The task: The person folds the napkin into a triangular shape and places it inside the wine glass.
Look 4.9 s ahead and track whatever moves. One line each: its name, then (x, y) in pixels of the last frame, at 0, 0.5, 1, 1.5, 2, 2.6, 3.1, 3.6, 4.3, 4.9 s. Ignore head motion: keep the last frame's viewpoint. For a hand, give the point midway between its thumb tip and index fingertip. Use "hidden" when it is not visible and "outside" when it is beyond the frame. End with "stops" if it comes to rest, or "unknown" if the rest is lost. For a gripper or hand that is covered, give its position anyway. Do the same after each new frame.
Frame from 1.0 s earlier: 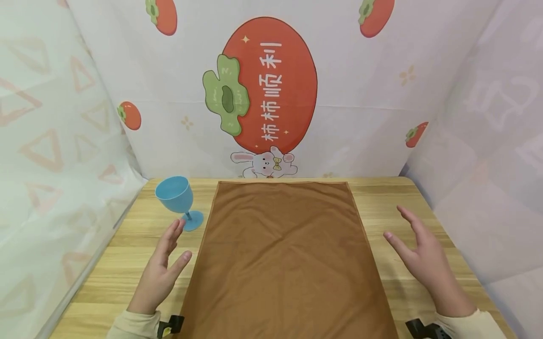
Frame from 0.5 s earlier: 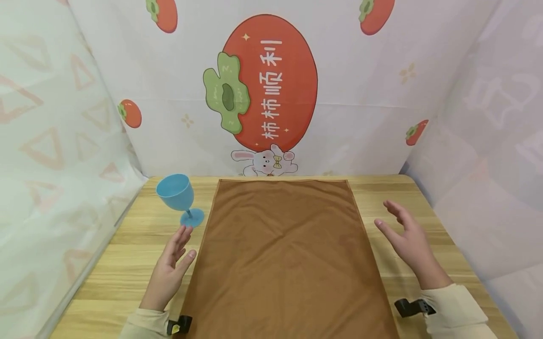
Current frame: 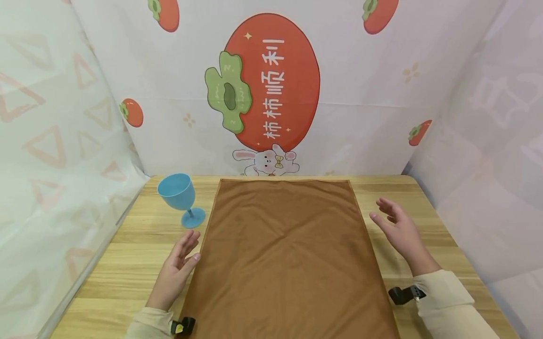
brown cloth napkin: (288, 248) (288, 248) (288, 248) (288, 248) (288, 248) (288, 246) (288, 245) (288, 244) (292, 244) (300, 244)
left hand: (195, 243) (198, 245) (202, 249) (210, 252) (211, 252) (210, 251) (210, 251) (208, 250) (210, 252) (231, 259)
right hand: (379, 205) (375, 198) (367, 195) (360, 194) (358, 196) (354, 197) (348, 199) (349, 194) (356, 191) (365, 190)

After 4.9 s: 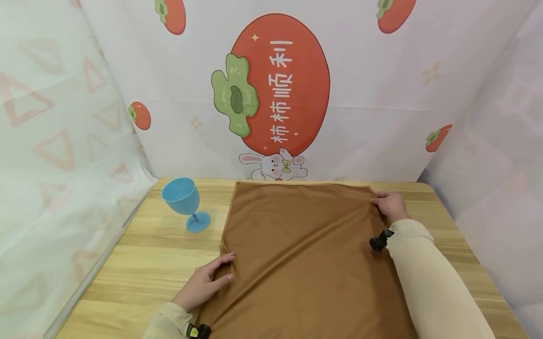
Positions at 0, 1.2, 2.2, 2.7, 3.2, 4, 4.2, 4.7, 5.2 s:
brown cloth napkin: (305, 254) (305, 252) (304, 251) (304, 254) (304, 256) (299, 262) (297, 264) (294, 268) (293, 272)
left hand: (234, 267) (224, 282) stops
right hand: (377, 198) (375, 192) (372, 187) (369, 186) (363, 189) (352, 197) (350, 199) (345, 207) (342, 214)

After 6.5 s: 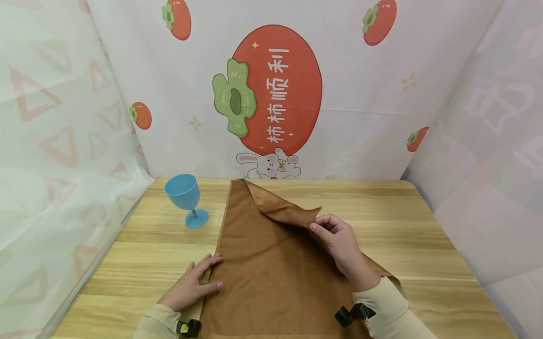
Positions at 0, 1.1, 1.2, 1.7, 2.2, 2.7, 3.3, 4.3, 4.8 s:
brown cloth napkin: (286, 261) (281, 267) (281, 268) (278, 270) (275, 272) (273, 272) (270, 272) (265, 274) (263, 274)
right hand: (312, 226) (286, 241) (283, 243) (270, 251) (256, 262) (243, 274) (229, 289) (220, 312) (218, 316)

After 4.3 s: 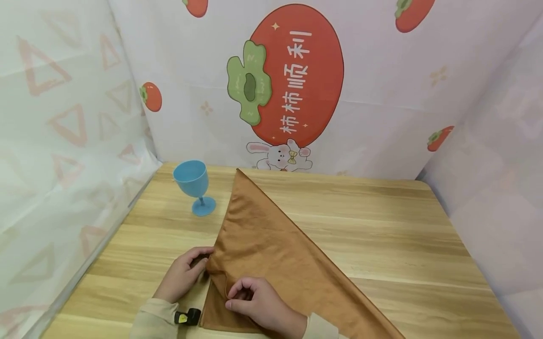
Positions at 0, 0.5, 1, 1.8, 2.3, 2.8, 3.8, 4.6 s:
left hand: (210, 255) (211, 257) (210, 258) (208, 261) (210, 262) (211, 264) stops
right hand: (227, 306) (225, 310) (251, 296) (286, 283) (303, 278) (326, 275) (354, 289) (361, 282)

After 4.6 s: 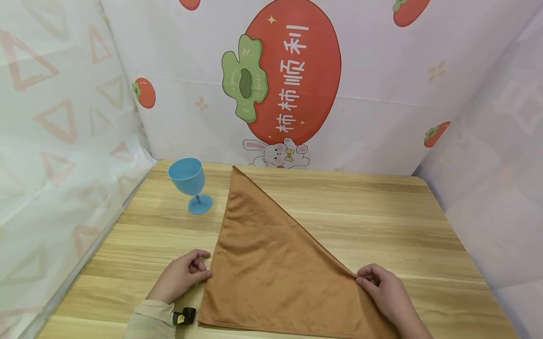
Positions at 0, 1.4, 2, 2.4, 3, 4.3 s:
brown cloth napkin: (275, 269) (283, 269) (289, 269) (292, 268) (297, 265) (304, 261)
left hand: (210, 267) (223, 278) (227, 281) (224, 273) (228, 246) (236, 213)
right hand: (359, 279) (365, 281) (364, 292) (368, 287) (374, 275) (379, 256)

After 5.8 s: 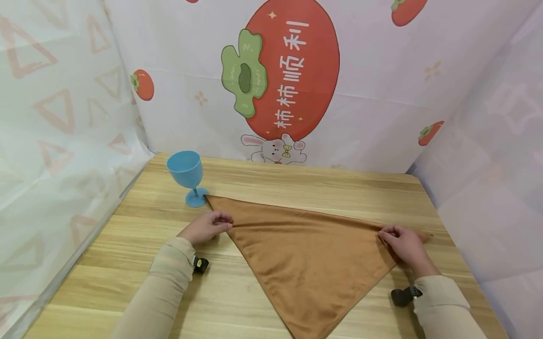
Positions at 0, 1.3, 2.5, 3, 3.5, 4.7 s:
left hand: (231, 224) (225, 214) (236, 217) (256, 224) (265, 231) (270, 245)
right hand: (382, 235) (375, 223) (388, 229) (403, 223) (419, 219) (414, 218)

